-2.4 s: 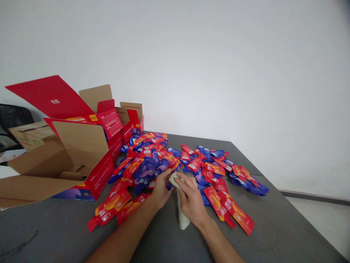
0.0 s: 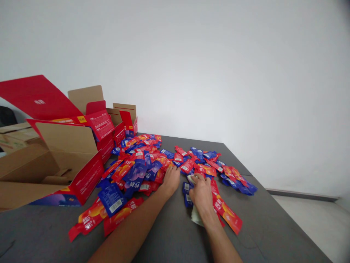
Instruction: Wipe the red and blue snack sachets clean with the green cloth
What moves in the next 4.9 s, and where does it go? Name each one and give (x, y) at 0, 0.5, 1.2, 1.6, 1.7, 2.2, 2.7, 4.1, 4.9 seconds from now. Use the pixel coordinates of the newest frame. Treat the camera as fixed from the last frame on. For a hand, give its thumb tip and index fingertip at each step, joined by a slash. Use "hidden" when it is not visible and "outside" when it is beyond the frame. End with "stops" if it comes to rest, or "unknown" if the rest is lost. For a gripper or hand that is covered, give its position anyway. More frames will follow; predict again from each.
pale green cloth: (195, 203) (192, 203) (177, 201) (176, 197) (177, 195) (166, 193) (163, 195) (170, 190) (171, 190)
blue snack sachet: (183, 171) (182, 169) (171, 183) (168, 190) (170, 190) (164, 184) (163, 186) (166, 184) (165, 180)
left hand: (217, 176)/(222, 174) (211, 170)/(214, 173) (209, 179)/(213, 174) (206, 176)/(214, 177) (208, 177)/(216, 178) (201, 173)/(211, 176) (203, 175)/(211, 179) (205, 175)/(212, 177) (202, 176)/(206, 170)
right hand: (236, 191)/(227, 181) (234, 189)/(226, 178) (218, 185)/(213, 175) (217, 190)/(206, 179) (220, 188)/(209, 177) (215, 199)/(198, 191) (210, 200)/(193, 195) (216, 194)/(202, 184) (212, 193)/(204, 179)

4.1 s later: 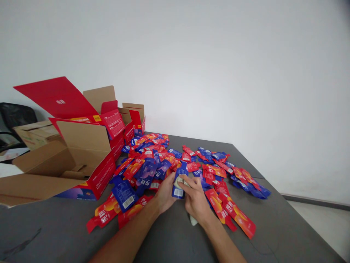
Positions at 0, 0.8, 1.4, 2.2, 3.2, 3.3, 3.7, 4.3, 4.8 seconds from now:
pale green cloth: (183, 188) (184, 188) (191, 193) (198, 195) (198, 189) (195, 189) (182, 186) (180, 186) (185, 181)
blue snack sachet: (179, 182) (177, 178) (123, 193) stops
red snack sachet: (193, 167) (193, 167) (193, 167) (193, 167) (186, 175) (184, 177) (178, 175) (178, 177) (180, 181)
left hand: (216, 175)/(224, 177) (214, 175)/(217, 169) (205, 172)/(204, 161) (216, 179)/(220, 170) (223, 176)/(225, 176) (223, 181)/(225, 175) (213, 196)/(217, 169) (212, 196)/(219, 171) (214, 174)/(220, 172)
right hand: (228, 194)/(214, 183) (224, 193)/(216, 178) (230, 189)/(227, 179) (238, 189)/(237, 180) (238, 184)/(238, 172) (234, 183)/(234, 171) (222, 192)/(214, 183) (226, 198)/(210, 186) (229, 192)/(218, 180)

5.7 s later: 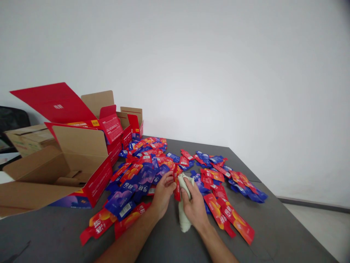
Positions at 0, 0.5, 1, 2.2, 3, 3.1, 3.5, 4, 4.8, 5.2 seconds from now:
pale green cloth: (184, 202) (184, 186) (174, 194) (203, 204) (209, 208) (207, 207) (198, 205) (196, 201) (194, 181) (177, 192)
red snack sachet: (177, 185) (178, 190) (177, 184) (135, 174) (140, 196) stops
blue snack sachet: (198, 181) (198, 181) (198, 181) (198, 181) (198, 181) (198, 181) (198, 181) (189, 181) (187, 192) (180, 182)
blue snack sachet: (203, 202) (203, 202) (203, 202) (203, 202) (196, 199) (195, 198) (186, 198) stops
left hand: (215, 185)/(212, 175) (209, 178)/(219, 179) (206, 175)/(215, 177) (189, 174)/(189, 168) (235, 215)/(239, 202) (232, 214)/(237, 201) (221, 204)/(222, 201) (218, 195)/(225, 185) (215, 211)/(226, 178) (213, 180)/(220, 176)
right hand: (221, 192)/(221, 179) (227, 197)/(218, 184) (220, 209)/(206, 198) (245, 197)/(238, 184) (248, 200)/(244, 189) (246, 200)/(241, 188) (236, 201)/(229, 187) (236, 194)/(231, 181) (235, 193)/(227, 179) (226, 209)/(207, 196)

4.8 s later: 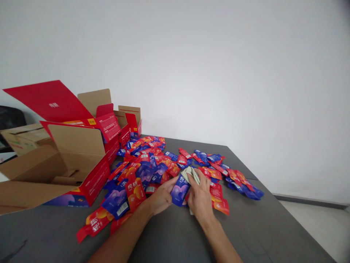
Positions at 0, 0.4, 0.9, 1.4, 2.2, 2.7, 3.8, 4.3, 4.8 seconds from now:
pale green cloth: (191, 179) (174, 190) (188, 181) (183, 200) (191, 180) (172, 193) (196, 200) (194, 200) (191, 195)
blue snack sachet: (180, 188) (175, 180) (173, 185) (169, 180) (181, 186) (172, 181) (158, 208) stops
blue snack sachet: (183, 198) (183, 198) (183, 198) (183, 198) (183, 198) hidden (185, 198) (181, 195) (173, 180)
left hand: (212, 209)/(223, 176) (209, 177)/(217, 174) (211, 180)/(215, 173) (209, 179)/(204, 170) (209, 175)/(220, 176) (207, 173)/(213, 174) (222, 204)/(229, 190) (222, 208)/(223, 187) (211, 179)/(211, 173)
right hand: (232, 191)/(224, 176) (222, 206)/(204, 194) (231, 192)/(223, 176) (221, 192)/(218, 178) (232, 192)/(224, 176) (220, 206)/(200, 196) (237, 198)/(230, 183) (236, 197)/(229, 183) (234, 192)/(227, 178)

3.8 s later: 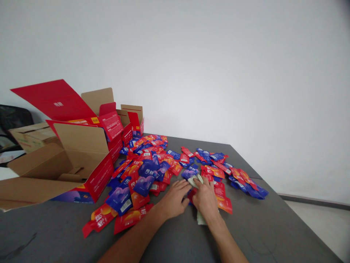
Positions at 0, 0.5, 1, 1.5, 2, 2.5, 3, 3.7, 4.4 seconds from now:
pale green cloth: (199, 198) (197, 197) (194, 193) (178, 187) (190, 178) (176, 188) (188, 194) (186, 180) (180, 186)
blue snack sachet: (188, 196) (184, 193) (176, 178) (176, 182) (180, 186) (177, 179) (176, 179) (179, 187) (173, 174)
left hand: (224, 202)/(232, 188) (224, 206)/(226, 185) (213, 177)/(213, 171) (211, 174)/(215, 172) (211, 172)/(224, 174) (211, 175)/(214, 169) (212, 178)/(208, 168) (210, 173)/(221, 176) (206, 173)/(211, 168)
right hand: (240, 196)/(232, 182) (238, 196)/(231, 181) (236, 190)/(230, 176) (225, 200)/(209, 188) (234, 193)/(224, 176) (224, 202)/(206, 189) (228, 188)/(226, 174) (229, 193)/(217, 180) (226, 201)/(211, 187)

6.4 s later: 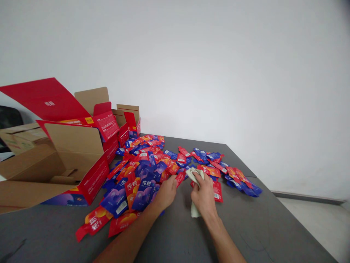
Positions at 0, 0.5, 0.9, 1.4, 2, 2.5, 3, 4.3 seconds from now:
pale green cloth: (194, 191) (189, 179) (171, 191) (171, 190) (182, 196) (176, 185) (188, 178) (181, 187)
red snack sachet: (180, 178) (178, 189) (174, 179) (172, 178) (172, 181) (173, 184) (179, 189) (162, 169)
left hand: (216, 183)/(217, 181) (216, 183)/(220, 172) (206, 172)/(216, 171) (205, 171)/(215, 172) (208, 177)/(206, 169) (207, 171)/(215, 170) (215, 177)/(220, 173) (205, 174)/(205, 164)
right hand: (237, 187)/(230, 174) (232, 189)/(223, 175) (220, 204)/(202, 192) (220, 203)/(203, 189) (222, 186)/(225, 174) (219, 195)/(208, 186) (230, 193)/(220, 178) (227, 196)/(215, 181)

